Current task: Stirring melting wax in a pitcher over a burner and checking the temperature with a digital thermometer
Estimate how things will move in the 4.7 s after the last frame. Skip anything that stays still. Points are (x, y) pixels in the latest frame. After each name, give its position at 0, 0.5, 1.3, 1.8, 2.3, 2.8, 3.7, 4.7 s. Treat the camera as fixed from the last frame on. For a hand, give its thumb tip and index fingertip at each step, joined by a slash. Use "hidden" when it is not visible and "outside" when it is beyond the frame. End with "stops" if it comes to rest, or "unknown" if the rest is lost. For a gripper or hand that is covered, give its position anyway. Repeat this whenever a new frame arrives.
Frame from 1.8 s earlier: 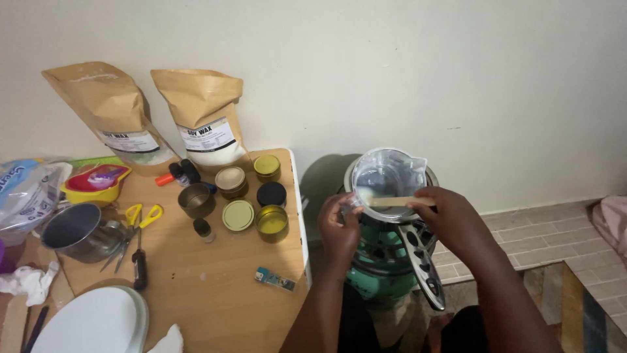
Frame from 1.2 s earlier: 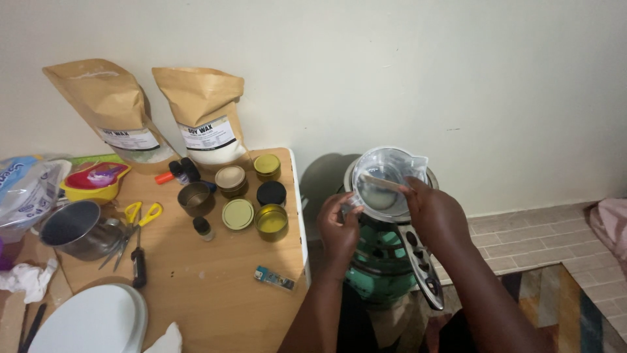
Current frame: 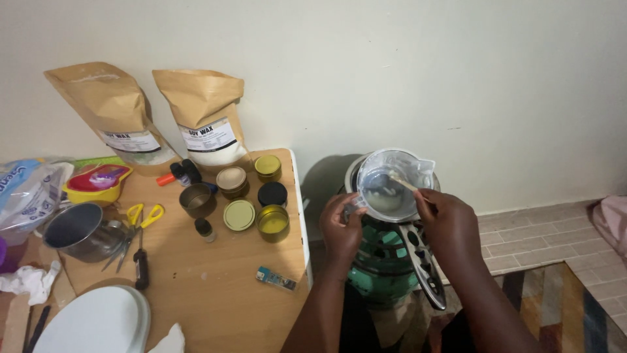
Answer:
flat wooden stirring stick: (409, 186) (393, 191) (409, 192) (397, 184) (405, 200) (393, 186) (390, 186) (398, 202)
right hand: (416, 194)/(418, 193) (400, 203)/(396, 197) (419, 187)/(419, 190) (422, 179)/(410, 179) (419, 193)/(412, 194) (407, 200)/(393, 192) (406, 203)/(399, 191) (415, 195)/(411, 195)

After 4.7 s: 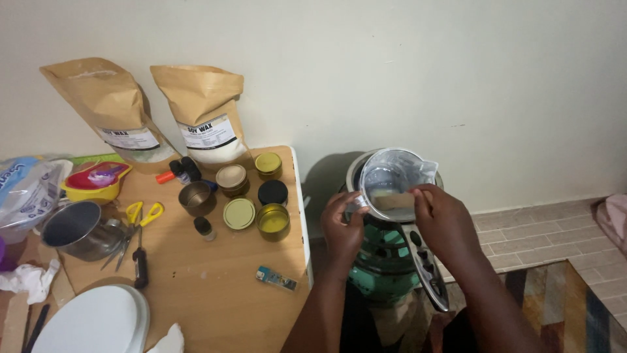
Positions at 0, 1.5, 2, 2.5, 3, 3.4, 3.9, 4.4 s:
flat wooden stirring stick: (400, 201) (398, 182) (393, 200) (403, 190) (411, 191) (408, 184) (396, 188) (404, 200)
right hand: (417, 194)/(413, 194) (406, 198)/(400, 189) (407, 196)/(398, 195) (419, 202)/(413, 194) (419, 203)/(422, 202) (418, 200)/(420, 194) (405, 194)/(402, 191) (413, 209)/(417, 205)

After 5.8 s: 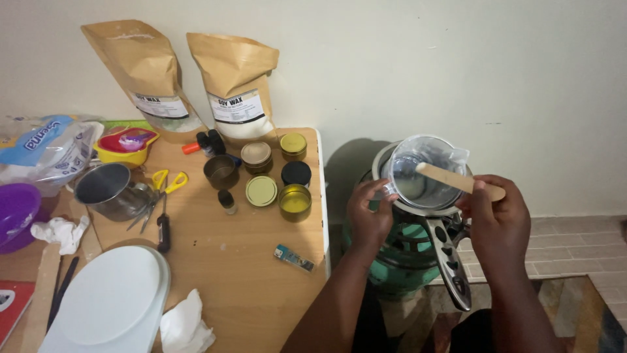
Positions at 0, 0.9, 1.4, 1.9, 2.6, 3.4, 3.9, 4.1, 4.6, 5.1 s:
flat wooden stirring stick: (459, 181) (453, 183) (446, 196) (448, 176) (449, 188) (459, 168) (450, 160) (446, 156) (427, 146) (408, 170)
right hand: (480, 186)/(474, 182) (470, 186)/(468, 178) (471, 194)/(462, 196) (469, 188)/(463, 178) (477, 193)/(468, 189) (489, 170)/(479, 167) (476, 148)/(473, 152) (470, 141)/(468, 146) (446, 135)/(441, 141) (425, 176)/(412, 180)

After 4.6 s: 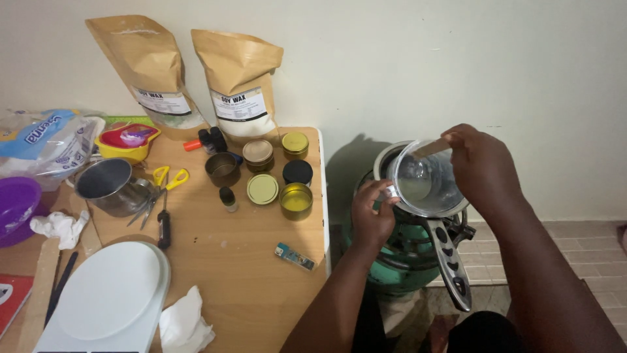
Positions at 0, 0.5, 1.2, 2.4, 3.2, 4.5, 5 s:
flat wooden stirring stick: (433, 148) (413, 171) (459, 163) (441, 159) (436, 174) (452, 179) (448, 197)
right hand: (452, 136)/(447, 142) (430, 178)/(417, 182) (486, 156)/(482, 155) (466, 159)/(457, 163) (456, 168)/(447, 168) (470, 198)/(468, 189) (464, 206)/(456, 191)

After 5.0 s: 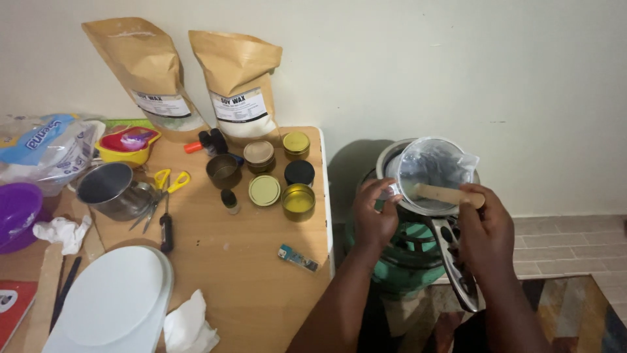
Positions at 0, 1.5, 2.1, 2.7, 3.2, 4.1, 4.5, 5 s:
flat wooden stirring stick: (449, 196) (453, 199) (448, 190) (442, 196) (458, 180) (460, 187) (450, 179) (443, 192)
right hand: (465, 205)/(457, 190) (469, 213)/(466, 202) (478, 204)/(468, 190) (464, 200)/(452, 193) (479, 198)/(473, 183) (473, 195)/(475, 190) (461, 194)/(466, 185) (474, 198)/(467, 190)

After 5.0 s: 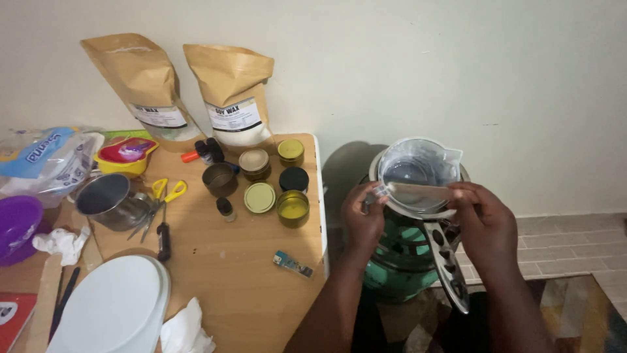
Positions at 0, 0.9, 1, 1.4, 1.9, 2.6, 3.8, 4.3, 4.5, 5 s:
flat wooden stirring stick: (428, 192) (422, 196) (431, 183) (415, 189) (426, 173) (429, 193) (431, 172) (439, 176) (436, 189) (414, 180)
right hand: (457, 197)/(451, 189) (447, 197)/(447, 195) (458, 187)/(458, 183) (435, 187)/(424, 174) (448, 194)/(429, 179) (455, 189)/(441, 186) (441, 178)/(443, 177) (458, 192)/(444, 168) (456, 194)/(442, 180) (439, 177)/(428, 185)

